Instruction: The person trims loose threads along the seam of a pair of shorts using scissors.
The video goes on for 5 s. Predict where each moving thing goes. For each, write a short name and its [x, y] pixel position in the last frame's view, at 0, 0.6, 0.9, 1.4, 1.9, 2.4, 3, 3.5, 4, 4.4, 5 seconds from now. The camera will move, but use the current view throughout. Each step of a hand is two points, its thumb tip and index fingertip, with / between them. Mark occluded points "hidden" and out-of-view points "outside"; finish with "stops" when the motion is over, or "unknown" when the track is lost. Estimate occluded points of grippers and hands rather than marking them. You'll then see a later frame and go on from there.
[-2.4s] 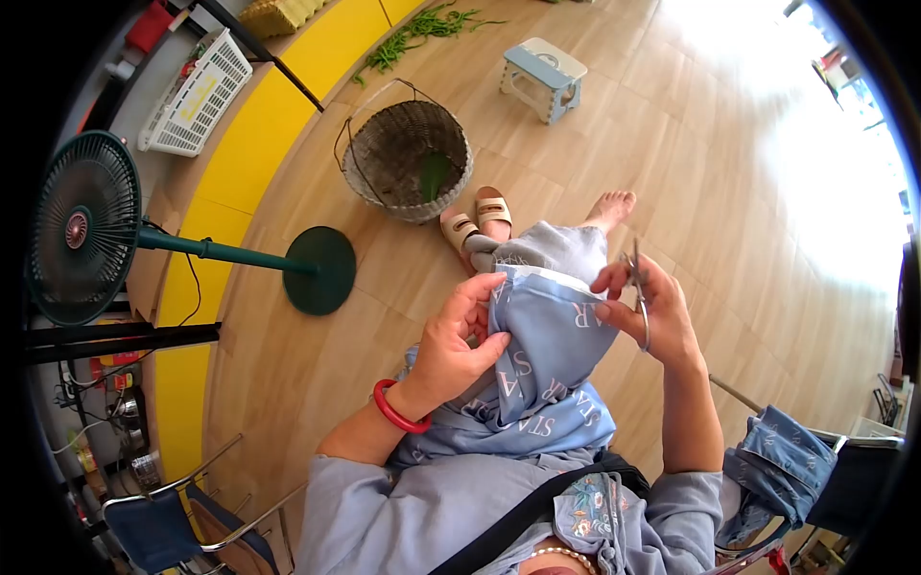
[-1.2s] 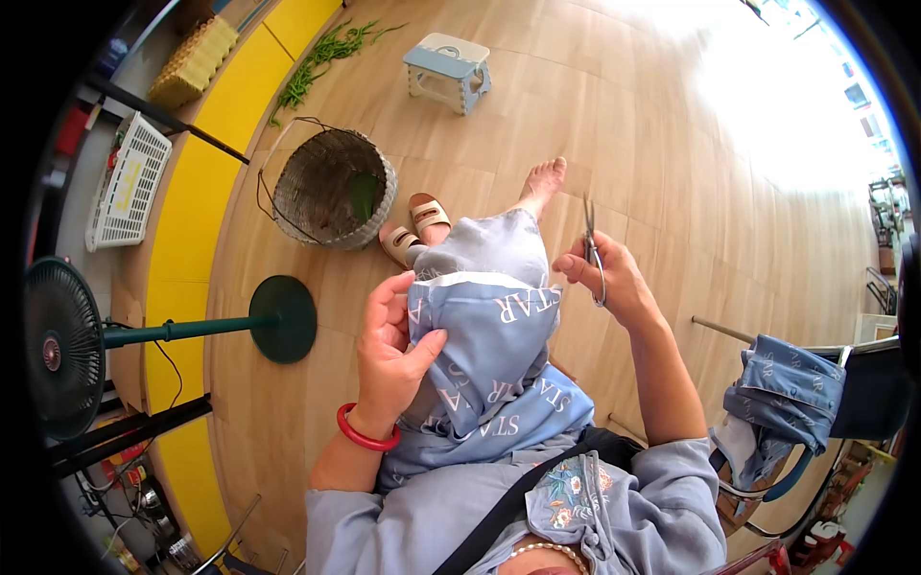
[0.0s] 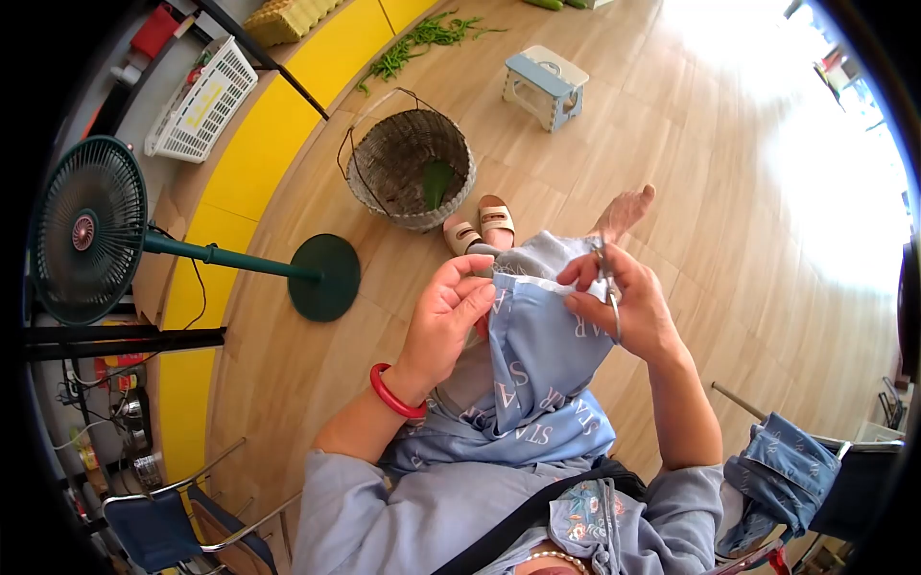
light blue shorts with STAR lettering: [530, 385] [524, 389] [525, 391] [520, 392] [523, 403] [526, 405] [527, 402] [527, 402] [527, 402] [527, 399] [525, 416]
metal scissors: [609, 285] [567, 262] [564, 260] [565, 250] [580, 259] [581, 250] [599, 290] [579, 298] [582, 291] [653, 290] [649, 344]
left hand: [492, 289]/[492, 261] [509, 291]/[510, 262] [515, 295]/[512, 265] [513, 294]/[511, 245] [531, 291]/[551, 278] [535, 296]/[539, 292] [532, 295]/[529, 296] [532, 298]/[532, 300] [525, 307]/[537, 297] [439, 326]/[450, 311] [442, 430]/[442, 389]
right hand: [575, 299]/[587, 281] [539, 293]/[546, 279] [536, 292]/[544, 281] [533, 284]/[543, 275] [550, 291]/[562, 286] [552, 284]/[567, 280] [572, 294]/[576, 281] [552, 303]/[560, 287] [550, 294]/[571, 287] [619, 297]/[628, 298] [619, 354]/[626, 347]

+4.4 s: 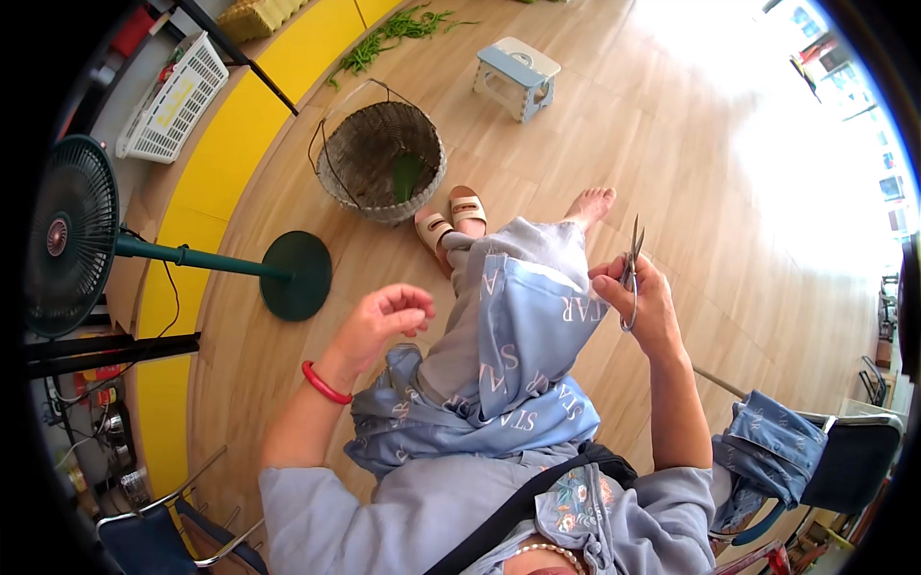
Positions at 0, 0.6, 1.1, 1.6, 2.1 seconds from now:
light blue shorts with STAR lettering: [511, 385] [509, 403] [489, 407] [433, 462] [337, 516]
metal scissors: [632, 270] [629, 325] [604, 378] [699, 421] [758, 347]
left hand: [417, 315]/[428, 299] [425, 422]/[423, 380] [385, 388]/[384, 372] [267, 389]/[277, 380] unknown
right hand: [598, 279]/[606, 280] [600, 336]/[606, 329] [583, 404]/[587, 391] [664, 441]/[686, 413] [687, 361]/[705, 341]

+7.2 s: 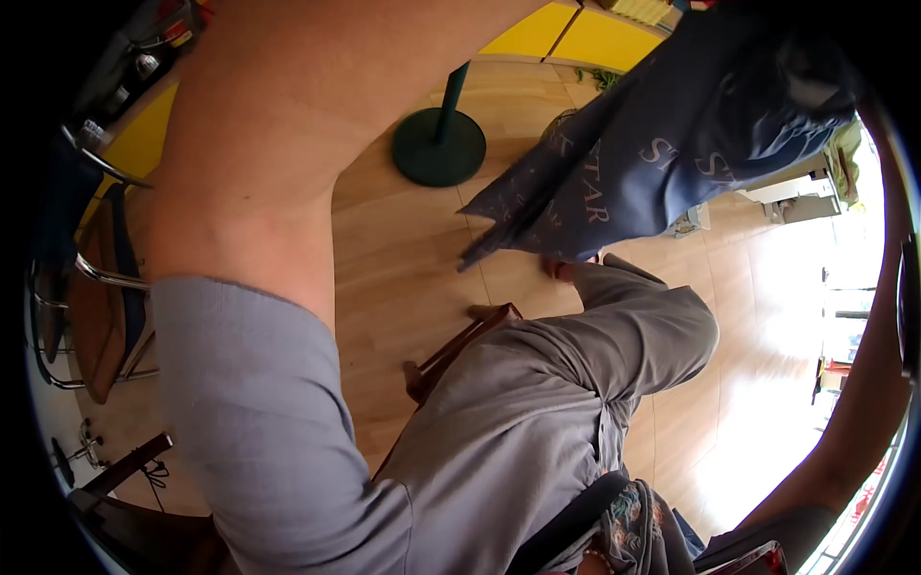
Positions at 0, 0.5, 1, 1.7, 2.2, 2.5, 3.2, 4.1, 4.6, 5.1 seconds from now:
light blue shorts with STAR lettering: hidden [694, 182] [716, 325] [662, 446] [720, 411] [711, 354] [769, 391] [682, 378] [687, 372] [678, 374]
metal scissors: hidden hidden hidden hidden [743, 486] [600, 382] [760, 365] [697, 367] [712, 369] [693, 360]

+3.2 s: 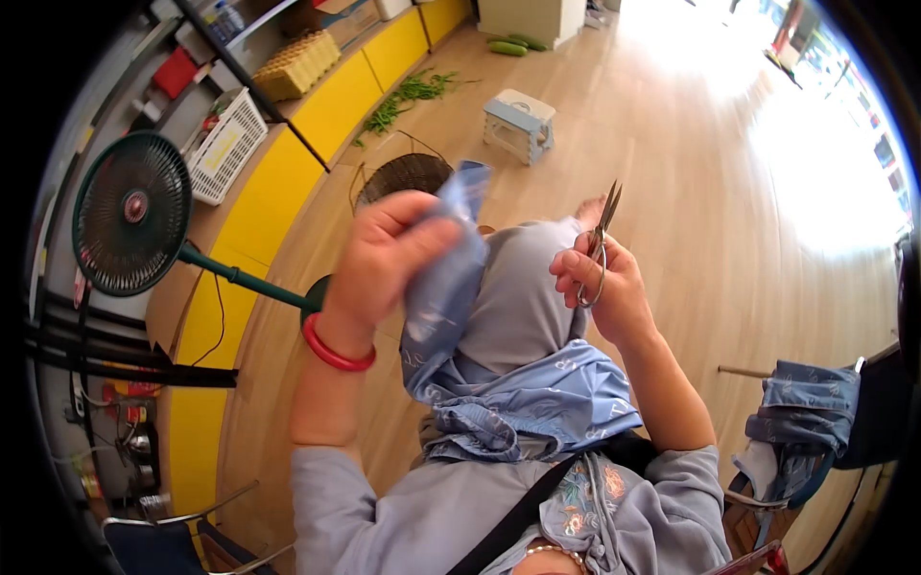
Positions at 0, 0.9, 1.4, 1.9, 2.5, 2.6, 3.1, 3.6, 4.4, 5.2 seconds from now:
light blue shorts with STAR lettering: [482, 385] [544, 349] [540, 341] [533, 352] [538, 353] [537, 354] [521, 348] [506, 340] [499, 347] [496, 338]
metal scissors: [599, 244] [589, 289] [602, 275] [564, 300] [576, 287] [577, 287] [590, 286] [583, 291] [587, 295] [555, 238]
left hand: [448, 238]/[459, 225] [463, 309]/[457, 298] [436, 296]/[432, 280] [523, 280]/[531, 262] [534, 265]/[525, 260] [534, 262]/[523, 259] [455, 218]/[466, 231] [469, 271]/[471, 265] [469, 275]/[473, 269] [471, 286]/[478, 275]
right hand: [568, 253]/[571, 259] [573, 303]/[575, 296] [579, 283]/[585, 280] [552, 316]/[565, 302] [560, 301]/[567, 302] [559, 301]/[565, 301] [566, 298]/[575, 300] [557, 304]/[570, 298] [564, 316]/[575, 305] [524, 255]/[536, 240]

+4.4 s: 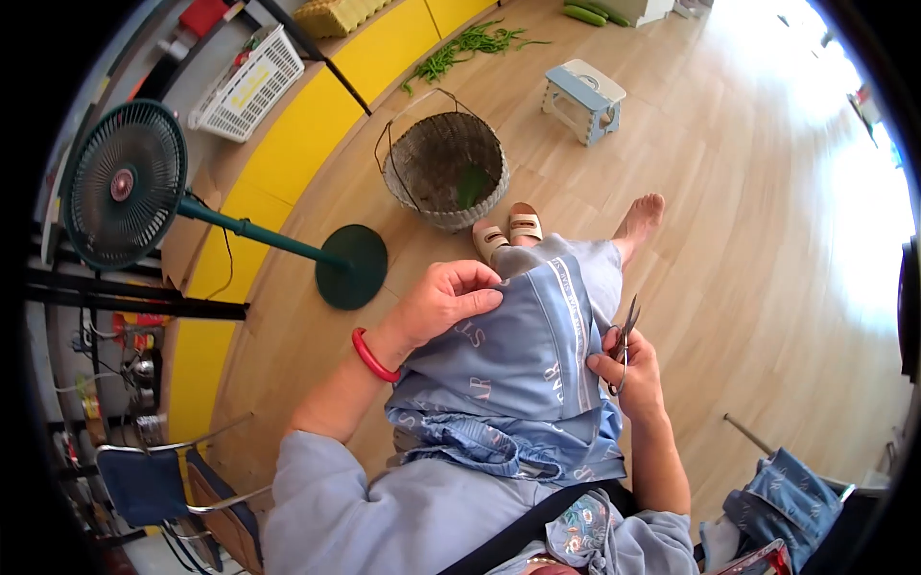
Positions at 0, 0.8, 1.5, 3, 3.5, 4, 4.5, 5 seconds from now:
light blue shorts with STAR lettering: [511, 381] [508, 382] [496, 408] [497, 420] [494, 429] [487, 428] [503, 435] [524, 436]
metal scissors: [623, 342] [607, 280] [601, 378] [583, 364] [579, 377] [573, 390] [615, 327] [591, 324]
left hand: [495, 296]/[501, 287] [493, 313]/[504, 306] [482, 331]/[493, 327] [505, 363]/[518, 322] [545, 396]/[582, 352] [534, 371]/[549, 350] [526, 387]/[520, 386] [540, 379]/[541, 380]
right hand: [591, 359]/[607, 348] [565, 291]/[583, 274] [559, 386]/[583, 379] [544, 382]/[551, 358] [537, 397]/[552, 383] [538, 408]/[544, 382] [573, 355]/[578, 334] [553, 345]/[562, 325]

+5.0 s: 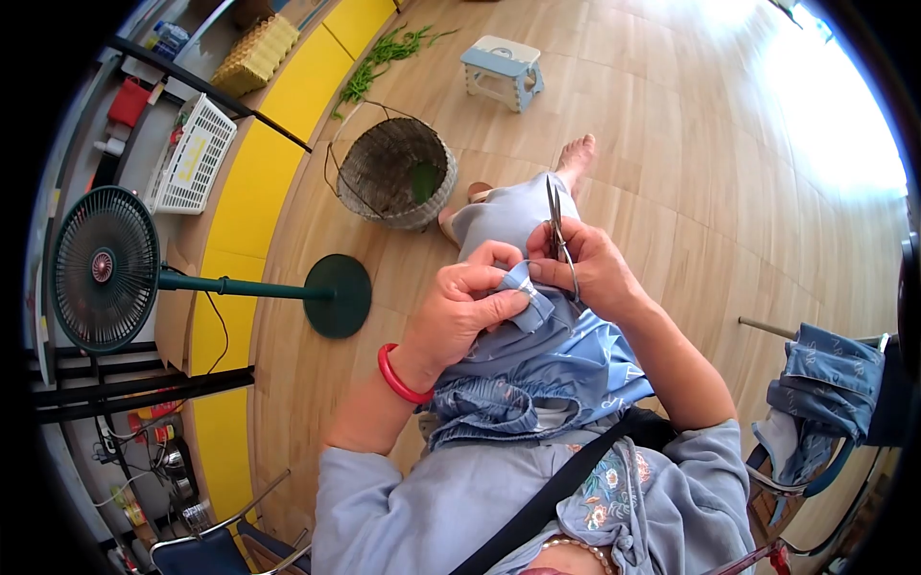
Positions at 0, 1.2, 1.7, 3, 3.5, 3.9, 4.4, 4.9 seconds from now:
light blue shorts with STAR lettering: [532, 367] [512, 359] [512, 358] [514, 362] stops
metal scissors: [557, 239] [560, 332] stops
left hand: [525, 302]/[527, 303] [520, 284]/[525, 284] stops
right hand: [529, 270]/[532, 250] [577, 320]/[566, 384] [573, 318]/[570, 384] [575, 323]/[572, 382] [576, 321]/[571, 381] [573, 322]/[569, 381] [577, 321]/[573, 381] [554, 336]/[560, 379]

